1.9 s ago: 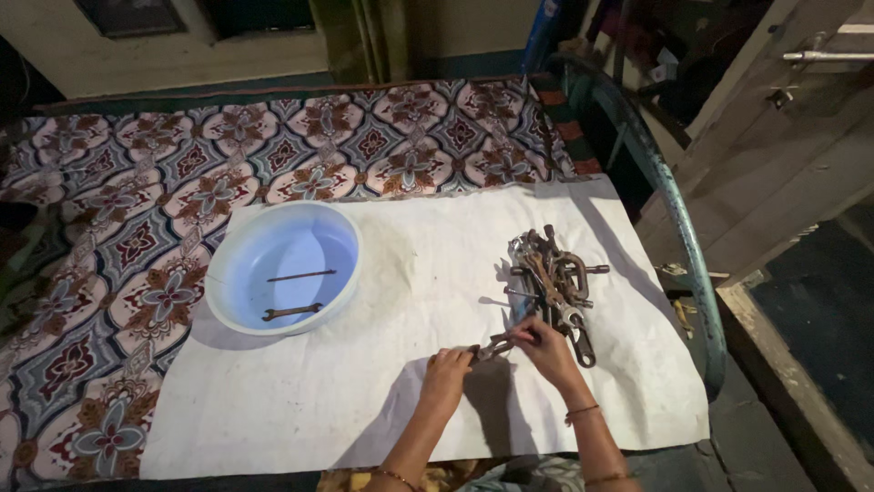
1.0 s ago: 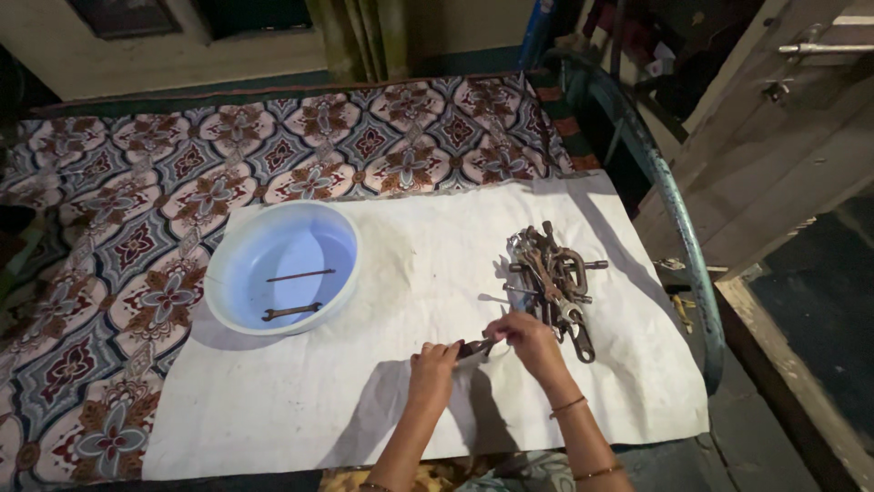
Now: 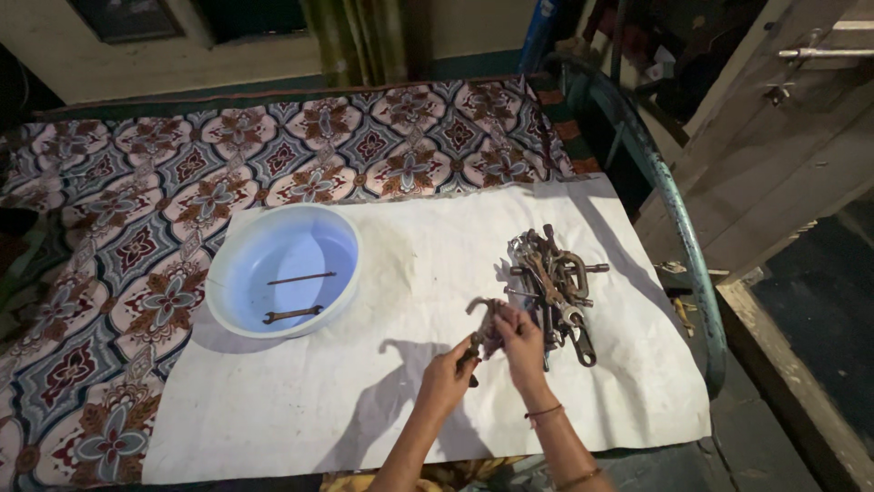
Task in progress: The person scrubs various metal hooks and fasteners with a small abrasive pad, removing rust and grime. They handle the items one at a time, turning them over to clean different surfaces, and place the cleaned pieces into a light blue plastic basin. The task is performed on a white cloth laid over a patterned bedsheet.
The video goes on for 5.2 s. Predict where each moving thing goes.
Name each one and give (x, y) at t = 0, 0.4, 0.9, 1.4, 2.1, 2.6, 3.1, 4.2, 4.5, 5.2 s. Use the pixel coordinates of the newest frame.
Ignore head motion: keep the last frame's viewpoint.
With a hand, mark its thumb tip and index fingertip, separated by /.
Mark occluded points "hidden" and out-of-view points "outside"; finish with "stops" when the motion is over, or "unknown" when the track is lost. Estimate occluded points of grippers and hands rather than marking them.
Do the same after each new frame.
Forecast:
metal hook fastener: (478, 340) (472, 336) (460, 327) (457, 324) (463, 332) (457, 327) (459, 326) (453, 314) (454, 313) (436, 309)
maroon abrasive pad: (497, 324) (491, 327) (468, 329) (491, 338) (481, 333) (461, 332) (466, 332) (458, 357) (462, 351) (453, 356)
left hand: (475, 362)/(470, 336) (470, 355)/(465, 333) (455, 347)/(458, 329) (450, 333)/(456, 327) (450, 337)/(460, 334) (449, 340)/(455, 330) (447, 336)/(457, 325) (449, 334)/(448, 314) (449, 334)/(449, 313) (437, 327)/(434, 309)
right hand: (498, 318)/(497, 308) (488, 318)/(486, 314) (471, 318)/(474, 314) (482, 326)/(478, 317) (481, 326)/(479, 324) (466, 336)/(455, 326) (470, 340)/(460, 328) (468, 359)/(457, 356) (473, 355)/(463, 348) (466, 366)/(452, 362)

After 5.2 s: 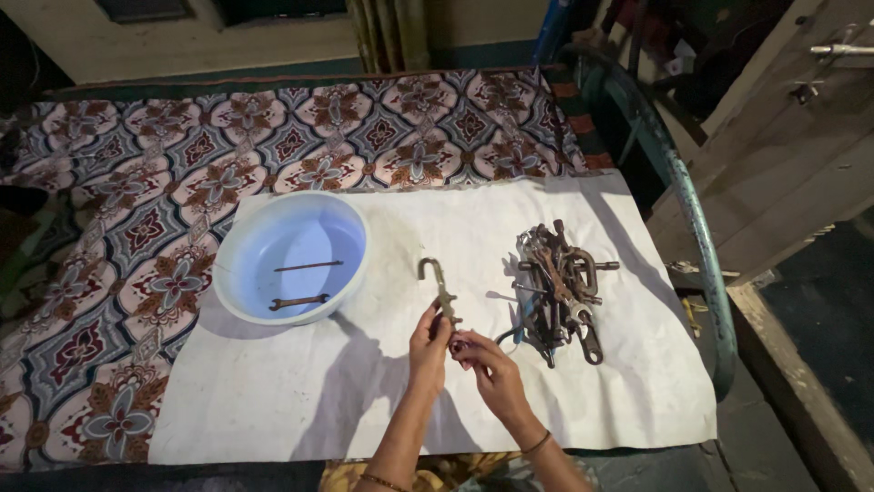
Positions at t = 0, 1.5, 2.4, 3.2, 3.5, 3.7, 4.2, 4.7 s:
metal hook fastener: (445, 302) (440, 320) (436, 316) (448, 317) (450, 318) (452, 319) (440, 317) (447, 317)
maroon abrasive pad: (462, 350) (478, 358) (488, 351) (490, 346) (488, 353) (487, 354) (484, 338) (473, 344)
left hand: (446, 320)/(443, 301) (437, 319)/(433, 300) (438, 317)/(430, 297) (461, 323)/(451, 305) (462, 324)/(453, 307) (465, 325)/(454, 308) (447, 323)/(427, 299) (456, 318)/(442, 290)
right hand: (474, 360)/(460, 356) (483, 342)/(479, 340) (496, 336)/(493, 329) (496, 328)/(499, 338) (489, 330)/(498, 336) (486, 331)/(496, 334) (494, 329)/(485, 312) (481, 337)/(478, 329)

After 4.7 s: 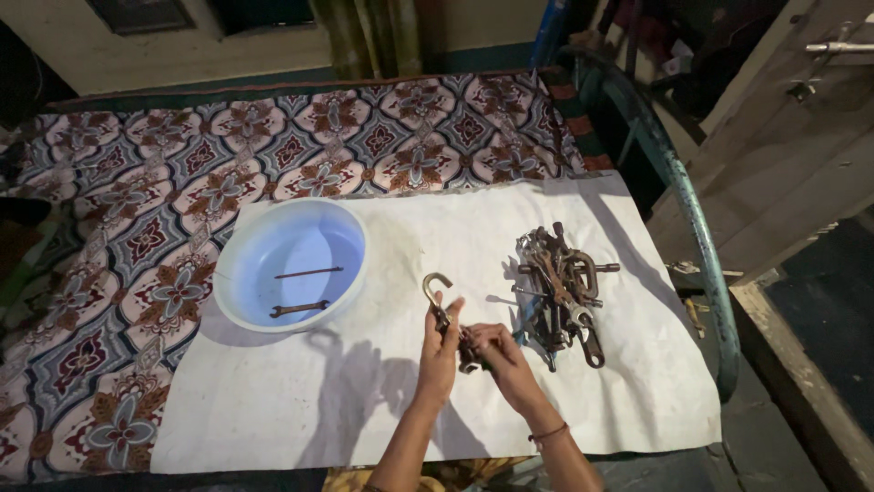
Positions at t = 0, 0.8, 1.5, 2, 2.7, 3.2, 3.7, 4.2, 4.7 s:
metal hook fastener: (445, 321) (455, 328) (445, 337) (452, 338) (448, 332) (472, 331) (475, 330) (473, 332) (469, 334)
maroon abrasive pad: (471, 348) (494, 337) (463, 354) (470, 358) (465, 352) (466, 371) (471, 367) stops
left hand: (454, 322)/(440, 295) (442, 317)/(454, 298) (431, 323)/(442, 309) (434, 323)/(448, 311) (432, 316)/(444, 301) (457, 323)/(460, 307) (464, 331)/(460, 327) stops
right hand: (479, 341)/(476, 333) (504, 329)/(505, 320) (473, 363)/(460, 357) (482, 360)/(466, 361) (481, 357)/(472, 363) (469, 359)/(472, 328) (473, 356)/(478, 327) (474, 358)/(475, 330) (472, 362)/(474, 334)

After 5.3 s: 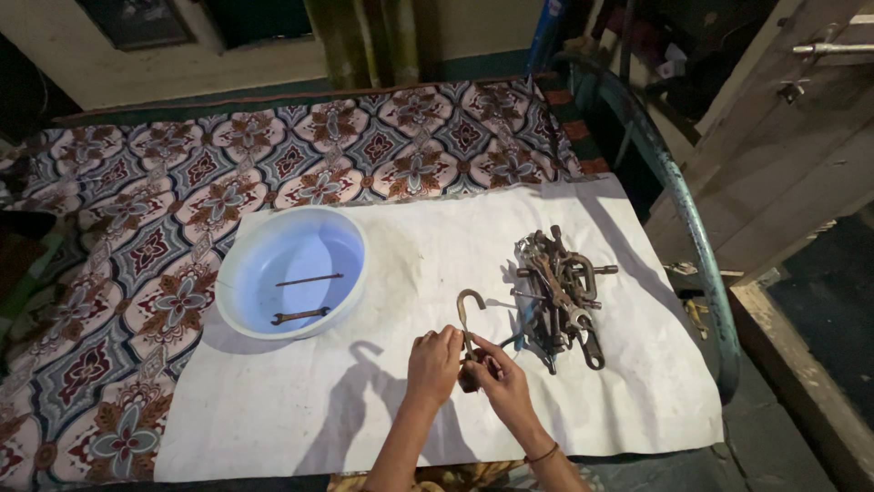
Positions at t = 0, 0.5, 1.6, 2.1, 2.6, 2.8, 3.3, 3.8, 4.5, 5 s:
metal hook fastener: (467, 339) (470, 338) (477, 334) (478, 332) (478, 332) (473, 330) (475, 332) (439, 325) (451, 332) (444, 330)
maroon abrasive pad: (470, 376) (470, 376) (476, 369) (479, 367) (476, 368) (479, 365) (477, 366) (474, 344) (486, 344) (468, 358)
left hand: (458, 333)/(456, 343) (459, 335)/(449, 315) (471, 334)/(470, 322) (475, 336)/(461, 319) (471, 333)/(465, 331) (471, 329)/(466, 330) (472, 333)/(461, 311) (444, 327)/(443, 308) (450, 334)/(455, 318) (447, 333)/(449, 316)
right hand: (471, 366)/(472, 339) (473, 365)/(474, 337) (476, 360)/(482, 333) (479, 357)/(484, 331) (477, 357)/(484, 331) (474, 358)/(479, 331) (474, 357)/(479, 330) (480, 355)/(482, 333) (477, 342)/(473, 336) (472, 361)/(460, 346)

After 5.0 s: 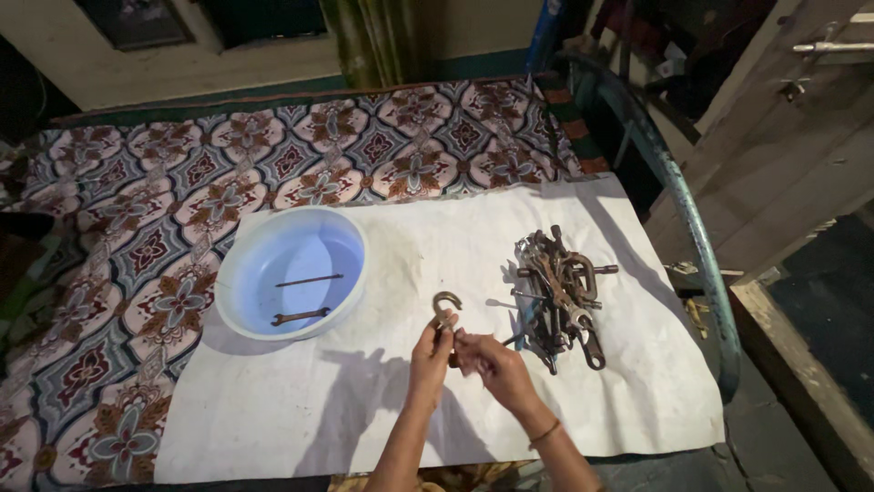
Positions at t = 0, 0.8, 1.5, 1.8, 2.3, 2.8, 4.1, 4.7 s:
metal hook fastener: (445, 327) (441, 322) (423, 321) (427, 326) (431, 328) (434, 331) (432, 321) (426, 325)
maroon abrasive pad: (470, 355) (475, 341) (476, 339) (468, 334) (465, 327) (472, 327) (485, 349) (489, 351)
left hand: (448, 330)/(450, 312) (444, 323)/(444, 308) (411, 324)/(411, 310) (416, 328)/(417, 314) (423, 328)/(431, 319) (424, 331)/(430, 321) (426, 325)/(420, 310) (420, 330)/(415, 315)
right hand: (474, 358)/(462, 343) (483, 346)/(469, 340) (483, 355)/(482, 326) (481, 353)/(467, 327) (476, 333)/(465, 311) (481, 337)/(475, 310) (489, 351)/(483, 342) (495, 355)/(487, 346)

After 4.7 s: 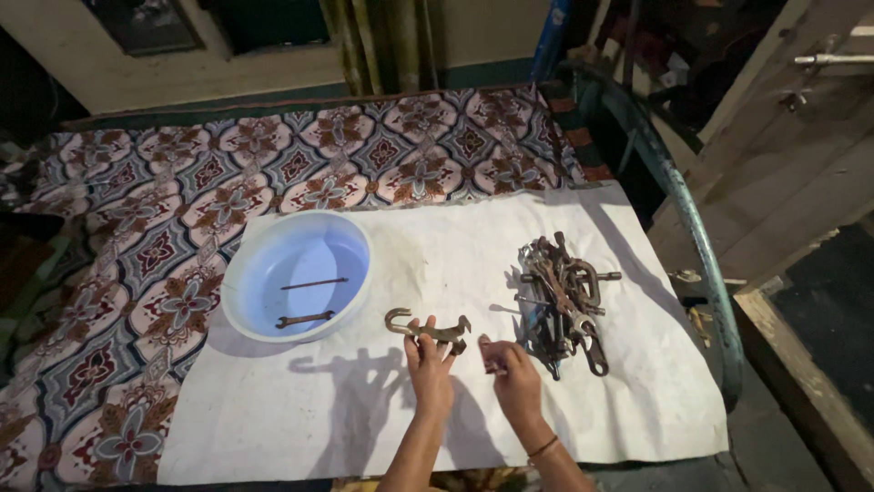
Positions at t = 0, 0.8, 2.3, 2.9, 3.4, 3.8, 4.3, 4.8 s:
metal hook fastener: (429, 332) (449, 335) (437, 328) (450, 327) (453, 327) (440, 327) (444, 332) (449, 332)
maroon abrasive pad: (492, 358) (480, 357) (474, 362) (488, 351) (479, 363) (499, 343) (484, 343) (494, 362)
left hand: (423, 337)/(418, 322) (453, 338)/(452, 322) (432, 332)/(425, 317) (444, 330)/(437, 312) (449, 330)/(445, 312) (435, 330)/(429, 314) (441, 334)/(435, 321) (446, 337)/(439, 321)
right hand: (498, 362)/(490, 353) (484, 369)/(473, 354) (485, 375)/(477, 366) (489, 367)/(483, 357) (479, 377)/(473, 370) (507, 342)/(509, 329) (499, 351)/(494, 336) (497, 351)/(505, 352)

